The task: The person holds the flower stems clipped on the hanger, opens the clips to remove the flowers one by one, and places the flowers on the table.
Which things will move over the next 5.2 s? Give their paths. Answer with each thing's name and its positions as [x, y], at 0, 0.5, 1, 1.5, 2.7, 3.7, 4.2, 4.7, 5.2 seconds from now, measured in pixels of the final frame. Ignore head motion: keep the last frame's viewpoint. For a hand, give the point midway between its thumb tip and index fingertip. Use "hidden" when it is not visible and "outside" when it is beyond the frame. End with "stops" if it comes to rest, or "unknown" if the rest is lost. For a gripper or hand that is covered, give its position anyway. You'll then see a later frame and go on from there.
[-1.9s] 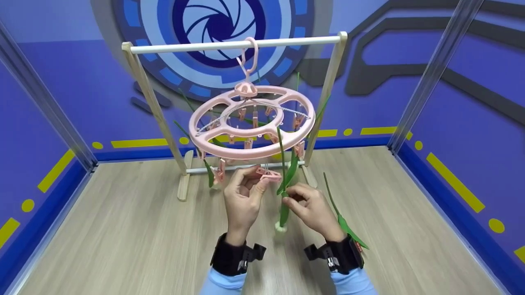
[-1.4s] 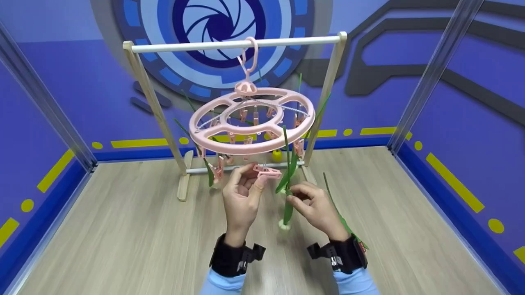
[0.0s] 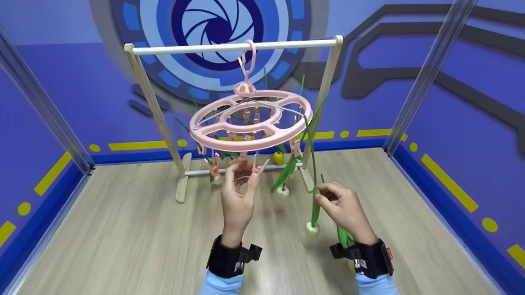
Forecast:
white tulip with long stem: [316, 195] [324, 204] [329, 212] [334, 218] [331, 227] [334, 230] [347, 241] stops
left hand: [255, 171] [258, 175] [261, 180] [265, 182] [268, 185] [270, 186] [272, 187] [278, 188] [286, 174]
right hand: [317, 196] [332, 199] [336, 202] [337, 206] [336, 220] [334, 224] [334, 222] [331, 217] [314, 201]

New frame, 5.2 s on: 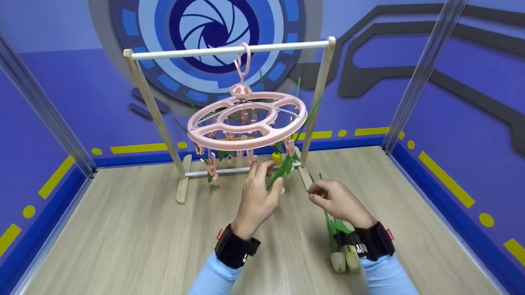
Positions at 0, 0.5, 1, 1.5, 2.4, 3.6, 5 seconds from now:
pale pink tulip: [287, 163] [287, 163] [289, 166] [285, 169] [280, 180] [271, 186] [263, 189]
left hand: [282, 173] [287, 152] [293, 146] [291, 150] [276, 157] [260, 169] [249, 177]
right hand: [311, 199] [299, 180] [287, 169] [283, 172] [281, 188] [273, 195] [266, 196]

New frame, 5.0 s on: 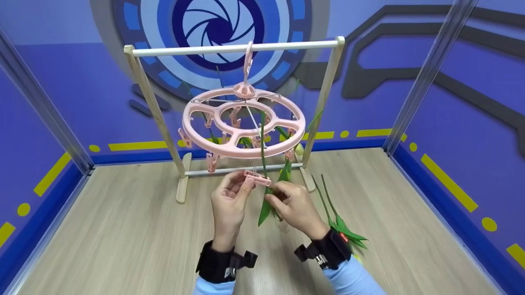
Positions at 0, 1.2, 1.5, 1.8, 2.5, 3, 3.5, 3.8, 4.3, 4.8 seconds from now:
pale pink tulip: [267, 191] [267, 192] [267, 191] [267, 191] [267, 191] [267, 190] [269, 191] [270, 191] [272, 192] [278, 190]
right hand: [269, 198] [270, 197] [270, 197] [270, 196] [270, 197] [271, 196] [273, 197] [274, 197] [275, 197] [280, 197]

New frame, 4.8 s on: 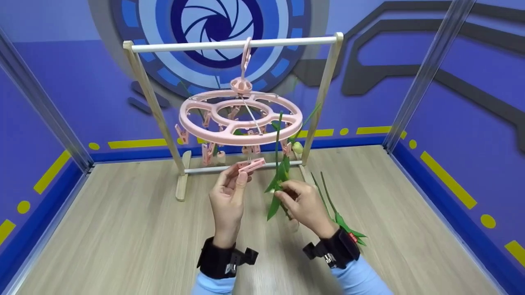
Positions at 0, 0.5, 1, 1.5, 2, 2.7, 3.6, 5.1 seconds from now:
pale pink tulip: [277, 188] [288, 187] [303, 186] [313, 190] [315, 196] [309, 208] [303, 218] [303, 221]
left hand: [245, 171] [244, 170] [253, 171] [252, 174] [254, 176] [257, 178] stops
right hand: [279, 194] [289, 193] [304, 190] [313, 193] [315, 202] [311, 212] [307, 224] [308, 225]

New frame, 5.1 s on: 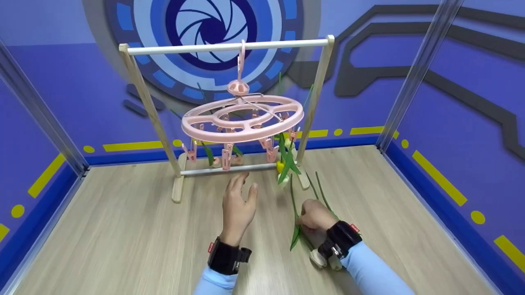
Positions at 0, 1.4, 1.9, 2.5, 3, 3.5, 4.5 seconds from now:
pink round clip hanger: [243, 118] [243, 118] [243, 118] [243, 118] [243, 118] [234, 116] [230, 115]
white tulip with broad leaves: [287, 160] [287, 160] [288, 161] [289, 163] [285, 174] [282, 178] [276, 180]
left hand: [256, 181] [275, 185] [290, 177] [287, 166] [278, 162] [272, 158] [264, 155]
right hand: [303, 224] [300, 172] [295, 159] [291, 162] [285, 173] [280, 181] [275, 184]

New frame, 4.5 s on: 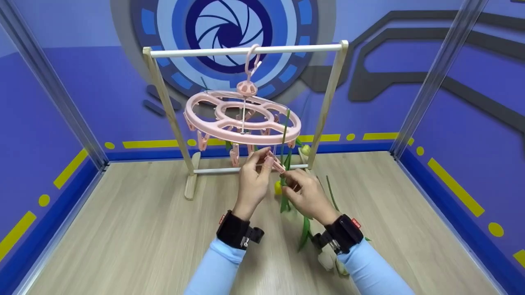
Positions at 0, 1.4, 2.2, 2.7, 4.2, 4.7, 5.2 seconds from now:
right hand: [285, 186] [282, 195] [282, 195] stops

